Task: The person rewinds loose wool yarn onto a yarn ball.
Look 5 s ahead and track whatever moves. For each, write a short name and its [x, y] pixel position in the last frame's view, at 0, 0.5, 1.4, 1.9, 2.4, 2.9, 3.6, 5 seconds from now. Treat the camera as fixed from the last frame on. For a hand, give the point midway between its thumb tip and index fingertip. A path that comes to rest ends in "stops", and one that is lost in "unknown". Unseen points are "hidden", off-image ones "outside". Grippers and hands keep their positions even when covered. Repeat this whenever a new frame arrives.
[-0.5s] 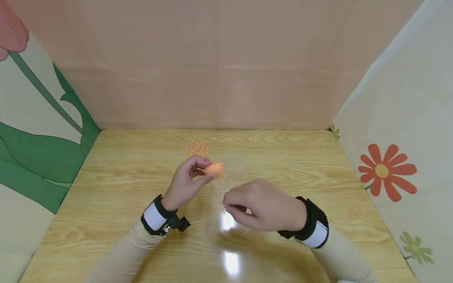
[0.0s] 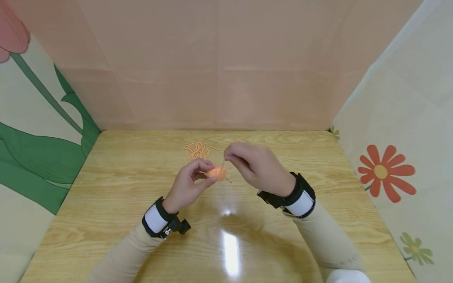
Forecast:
right hand: [237, 159] [231, 142] [224, 183] [231, 204] [239, 208] [230, 172] [230, 148] [238, 208]

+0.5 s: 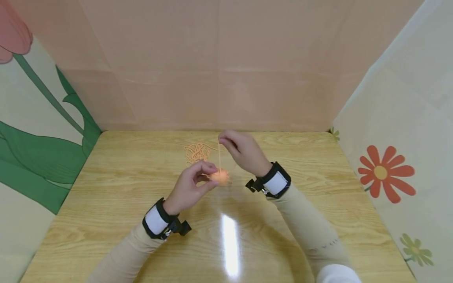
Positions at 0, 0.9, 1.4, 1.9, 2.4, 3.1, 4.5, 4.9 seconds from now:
loose orange yarn: [198, 153] [199, 153] [200, 152] [200, 152] [201, 155] [200, 155] [204, 155] [229, 188]
right hand: [231, 142] [224, 183] [231, 204] [239, 208] [230, 172] [230, 148] [238, 208] [247, 208]

